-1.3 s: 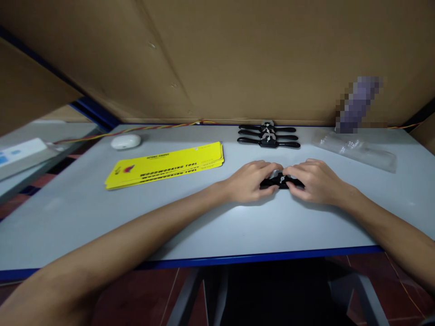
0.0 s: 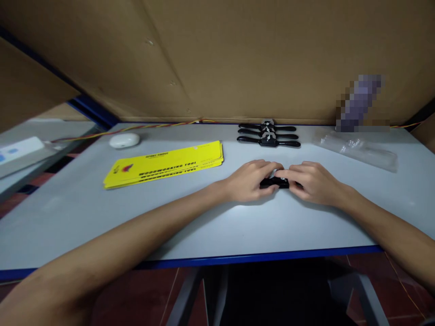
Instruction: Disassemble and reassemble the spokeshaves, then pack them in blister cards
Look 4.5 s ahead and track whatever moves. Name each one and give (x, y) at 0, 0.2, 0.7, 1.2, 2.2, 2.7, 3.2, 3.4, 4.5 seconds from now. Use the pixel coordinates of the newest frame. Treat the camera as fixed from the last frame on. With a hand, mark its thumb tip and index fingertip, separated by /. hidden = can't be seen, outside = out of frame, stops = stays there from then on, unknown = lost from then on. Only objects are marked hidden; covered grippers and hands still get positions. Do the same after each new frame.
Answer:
left hand: (276, 185)/(281, 173) (276, 185)/(281, 173) (276, 186)/(281, 174) (276, 186)/(280, 174) (278, 185)/(277, 177) (280, 183)/(275, 179) (279, 179)/(278, 173) (277, 180)/(276, 171) (281, 185)/(283, 169)
right hand: (292, 180)/(276, 179) (290, 181)/(276, 180) (286, 178)/(281, 178) (282, 176)/(285, 179) (288, 177)/(281, 177) (290, 177)/(283, 176) (290, 173)/(285, 172) (286, 174)/(284, 173) (342, 149)/(348, 138)

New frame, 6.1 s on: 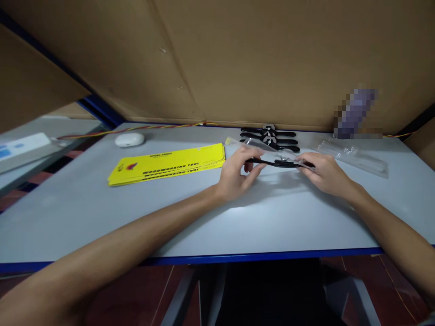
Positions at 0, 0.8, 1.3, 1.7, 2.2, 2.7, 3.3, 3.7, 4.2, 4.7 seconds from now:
black spokeshave: (283, 163) (290, 165) (292, 175) (293, 175) (300, 180) (306, 176) (309, 169) (309, 173) (311, 173) (307, 175)
clear plastic blister: (279, 157) (288, 167) (292, 180) (293, 180) (300, 186) (305, 182) (308, 176) (308, 178) (309, 178) (306, 181)
yellow backing card: (167, 163) (167, 163) (167, 163) (176, 160) (176, 158) (207, 185) (201, 186) (203, 184) (214, 185) (203, 181)
left hand: (263, 165)/(262, 156) (238, 146)/(233, 154) (222, 143)/(214, 146) (234, 146)/(226, 146) (236, 144)/(229, 145) (263, 176)/(255, 179) (257, 169)/(256, 167) (260, 168)/(256, 173) (263, 173)/(265, 169) (251, 163)/(258, 166)
right hand: (301, 167)/(293, 164) (297, 172)/(307, 181) (302, 169)/(300, 174) (305, 164)/(299, 171) (297, 172)/(296, 170) (303, 165)/(304, 173) (311, 159)/(309, 166) (309, 162)/(307, 170) (306, 165)/(306, 167) (301, 166)/(302, 171)

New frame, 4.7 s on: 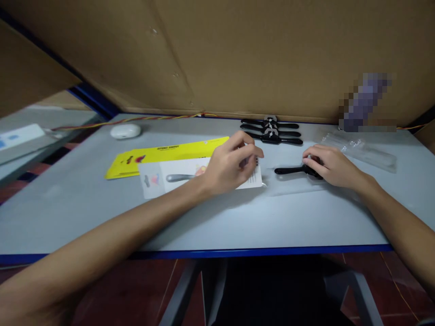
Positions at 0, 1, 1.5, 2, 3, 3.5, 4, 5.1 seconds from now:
black spokeshave: (311, 169) (308, 172) (307, 171) (299, 176) (278, 180) hidden hidden hidden
clear plastic blister: (309, 176) (308, 177) (307, 177) (299, 181) (281, 184) (240, 199) (252, 193) (260, 164)
yellow backing card: (200, 174) (211, 186) (209, 186) (216, 187) (212, 188) (234, 198) (247, 191) (260, 165)
left hand: (252, 156)/(259, 160) (258, 165)/(270, 161) (256, 169)/(272, 161) (263, 171)/(280, 164) (286, 186)/(292, 169) (306, 222)/(322, 196) (298, 207)/(311, 186) (253, 159)/(247, 151)
right hand: (304, 160)/(305, 165) (301, 159)/(299, 166) (301, 158)/(298, 165) (293, 163)/(290, 169) (293, 158)/(286, 164) (271, 196)/(264, 196) (279, 181)/(276, 178) (311, 154)/(308, 141)

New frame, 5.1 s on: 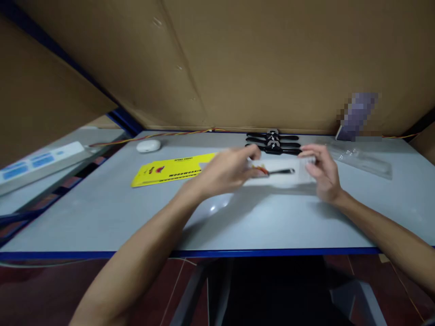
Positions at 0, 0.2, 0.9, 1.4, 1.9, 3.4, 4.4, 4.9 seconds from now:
black spokeshave: hidden (207, 126) (186, 142) (190, 140) stops
black spokeshave: (273, 149) (273, 149) (273, 149) (268, 150) (284, 177) (293, 157) (304, 177) (305, 179)
clear plastic blister: (262, 171) (209, 126) (186, 143) (190, 142) stops
clear plastic blister: (356, 158) (356, 158) (346, 154) (292, 162) (287, 170) (290, 161) (303, 178) (305, 185)
yellow backing card: (262, 172) (209, 128) (185, 145) stops
yellow backing card: (181, 168) (181, 168) (181, 168) (181, 168) (181, 168) (181, 167) (191, 170) (198, 167)
left hand: (256, 167)/(251, 160) (211, 132)/(211, 116) (221, 145)/(222, 137) (255, 161)/(256, 156) (260, 176)/(267, 176) (227, 144)/(224, 147) (253, 155)/(242, 158) (262, 162)/(251, 162)
right hand: (307, 162)/(303, 150) (323, 148)/(322, 153) (335, 150)/(337, 146) (294, 170)/(295, 160) (289, 172)/(299, 168) (293, 168)/(310, 177) (296, 172)/(295, 163) (300, 171)/(294, 170)

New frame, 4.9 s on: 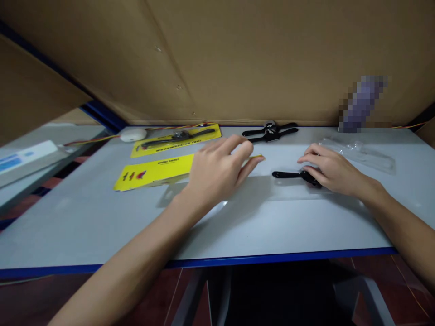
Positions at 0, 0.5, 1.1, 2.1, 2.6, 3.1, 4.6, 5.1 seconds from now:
black spokeshave: (310, 177) (310, 172) (314, 169) (315, 171) (314, 170) (314, 171) (280, 169) (272, 175)
clear plastic blister: (309, 182) (310, 178) (313, 176) (314, 178) (313, 178) (313, 178) (284, 175) (275, 180)
yellow backing card: (186, 167) (214, 180) (215, 184) (217, 186) (216, 186) (218, 189) (214, 189) (214, 186)
left hand: (262, 158)/(249, 159) (268, 171)/(263, 163) (269, 180)/(261, 163) (273, 181)/(266, 166) (272, 177)/(264, 166) (274, 176)/(265, 166) (272, 169)/(253, 171) (278, 169)/(264, 164)
right hand: (304, 167)/(296, 166) (307, 161)/(299, 165) (307, 159)/(301, 162) (306, 161)/(301, 165) (305, 162)/(301, 165) (306, 160)/(302, 163) (306, 157)/(310, 157) (293, 173)/(294, 161)

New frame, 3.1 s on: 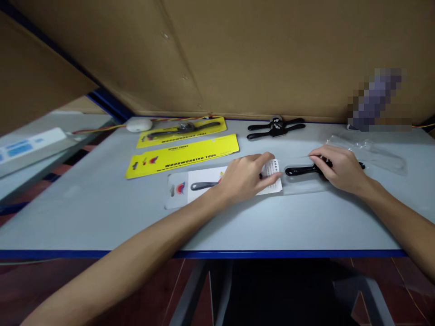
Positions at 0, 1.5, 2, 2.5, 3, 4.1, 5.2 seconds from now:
black spokeshave: (322, 168) (286, 166) (278, 171) hidden hidden (191, 124) (196, 133)
black spokeshave: (277, 130) (277, 130) (277, 130) (277, 130) (277, 130) (277, 130) (284, 155)
clear plastic blister: (321, 176) (291, 172) (282, 176) (250, 183) (265, 178) (191, 124) (196, 135)
clear plastic blister: (367, 152) (367, 152) (367, 152) (367, 152) (367, 152) (367, 154) (335, 130)
yellow backing card: (223, 183) (219, 183) (219, 180) (243, 183) (260, 178) (185, 123) (190, 138)
left hand: (279, 172)/(270, 162) (277, 165)/(257, 166) (284, 166)/(269, 160) (305, 160)/(310, 154) (310, 165)/(314, 153) (203, 129)/(207, 118) (256, 162)/(270, 159)
right hand: (313, 157)/(308, 160) (312, 154)/(317, 154) (299, 170)/(301, 157) (290, 188)/(286, 166) (292, 171)/(293, 146) (327, 146)/(341, 140) (334, 135)/(339, 128)

